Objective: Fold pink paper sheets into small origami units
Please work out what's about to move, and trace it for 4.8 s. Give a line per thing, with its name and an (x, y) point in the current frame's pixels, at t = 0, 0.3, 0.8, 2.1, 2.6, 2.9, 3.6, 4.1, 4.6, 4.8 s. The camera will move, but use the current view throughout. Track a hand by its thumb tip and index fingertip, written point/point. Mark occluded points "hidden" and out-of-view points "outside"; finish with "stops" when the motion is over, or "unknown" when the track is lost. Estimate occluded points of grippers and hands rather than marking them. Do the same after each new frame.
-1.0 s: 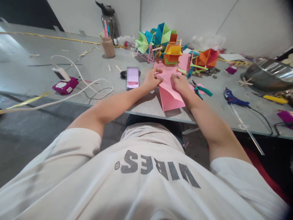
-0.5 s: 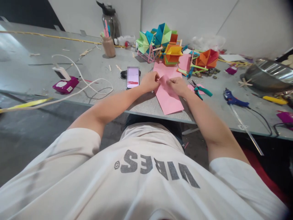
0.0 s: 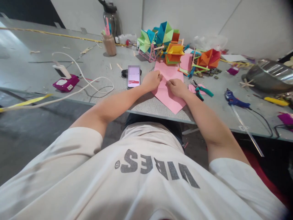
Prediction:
creased pink paper sheet: (167, 94) (166, 86) (169, 81) (164, 100) (162, 100) (161, 97) (164, 90) (164, 86) stops
left hand: (161, 76)/(158, 80) (158, 71)/(155, 76) (153, 67)/(152, 72) (169, 87)/(164, 89) (168, 88)/(165, 91) (165, 82)/(163, 85) (163, 78)/(163, 78) (161, 77)/(160, 73) (165, 75)/(162, 71) (162, 78)/(161, 72)
right hand: (163, 81)/(168, 87) (169, 82)/(173, 87) (180, 75)/(186, 82) (163, 79)/(175, 84) (164, 79)/(174, 84) (167, 81)/(173, 82) (168, 79)/(174, 77) (168, 72)/(175, 75) (165, 77)/(172, 78) (167, 77)/(175, 80)

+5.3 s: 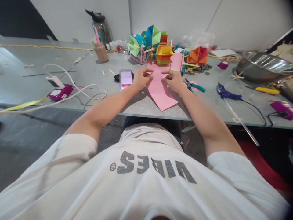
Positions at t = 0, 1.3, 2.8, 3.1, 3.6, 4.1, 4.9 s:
creased pink paper sheet: (160, 89) (155, 81) (158, 83) (158, 82) (158, 81) (160, 81) (158, 77)
left hand: (153, 78)/(153, 73) (156, 66)/(163, 75) (157, 78)/(153, 76) (156, 73)/(154, 74) (157, 71)/(155, 72) (156, 79)/(153, 71) (157, 75)/(150, 63)
right hand: (158, 82)/(161, 76) (150, 84)/(155, 76) (161, 78)/(166, 77) (158, 80)/(165, 76) (163, 76)/(168, 73) (162, 77)/(166, 70) (161, 69)/(169, 70)

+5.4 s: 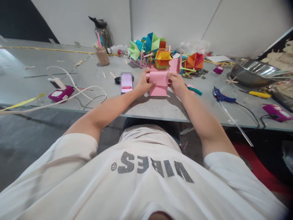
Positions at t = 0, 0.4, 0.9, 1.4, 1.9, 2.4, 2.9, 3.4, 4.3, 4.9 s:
creased pink paper sheet: (159, 82) (158, 85) (159, 90) (157, 87) (157, 88) (156, 85) (156, 87) (156, 89) (163, 90) (164, 94)
left hand: (156, 84)/(153, 71) (157, 89)/(159, 77) (155, 92)/(159, 80) (153, 90)/(158, 80) (157, 89)/(159, 80) (160, 89)/(162, 83) (161, 77)/(164, 84) (160, 79)/(158, 80) (163, 88)/(158, 88) (164, 90)/(160, 90)
right hand: (162, 70)/(167, 77) (158, 75)/(163, 80) (155, 81)/(162, 88) (154, 88)/(159, 84) (155, 83)/(162, 79) (158, 84)/(158, 77) (156, 77)/(163, 82) (161, 83)/(163, 85) (163, 75)/(162, 79) (166, 67)/(163, 82)

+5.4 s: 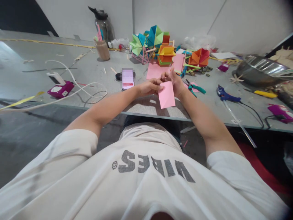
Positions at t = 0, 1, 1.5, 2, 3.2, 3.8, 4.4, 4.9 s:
creased pink paper sheet: (167, 95) (162, 79) (162, 80) (163, 78) (161, 81) (162, 77) (160, 81) (161, 82)
left hand: (168, 89)/(161, 89) (161, 74)/(153, 80) (163, 81)/(161, 81) (162, 78)/(156, 79) (160, 77)/(160, 77) (164, 77)/(158, 77) (156, 76)/(159, 77) (159, 76)/(159, 76)
right hand: (163, 62)/(162, 77) (159, 74)/(163, 72) (158, 87)/(161, 83) (156, 84)/(160, 82) (163, 78)/(157, 72) (160, 74)/(163, 75) (161, 76)/(165, 76) (161, 73)/(166, 76)

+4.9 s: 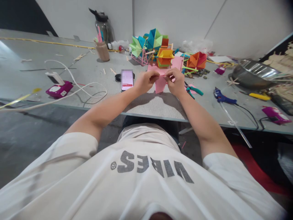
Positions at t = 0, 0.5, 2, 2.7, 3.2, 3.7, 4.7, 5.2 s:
creased pink paper sheet: (160, 84) (160, 83) (158, 84) (157, 84) (157, 82) (158, 80) stops
left hand: (158, 78)/(158, 78) (159, 78)/(157, 78) (158, 78)/(157, 78) (157, 76)/(156, 78) (159, 78)/(157, 78) (159, 90)/(162, 81) (165, 87)/(160, 83) (163, 89)/(161, 84)
right hand: (160, 75)/(165, 78) (161, 75)/(166, 78) (161, 78)/(164, 80) (162, 77)/(163, 79) (159, 77)/(163, 79) (159, 77)/(163, 79) (158, 75)/(157, 72) (163, 79)/(160, 71)

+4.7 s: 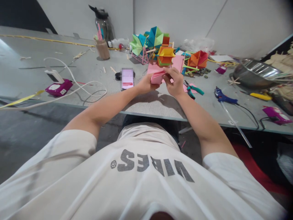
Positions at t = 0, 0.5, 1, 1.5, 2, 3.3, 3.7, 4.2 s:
left hand: (165, 86)/(161, 82) (163, 88)/(162, 83) (161, 88)/(160, 83) (156, 86)/(157, 81) (155, 87)/(157, 82) (161, 83)/(161, 77) (160, 79)/(157, 78) (157, 78)/(155, 81)
right hand: (158, 74)/(158, 71) (163, 78)/(161, 70) (164, 76)/(162, 74) (161, 77)/(158, 77) (160, 77)/(159, 80) stops

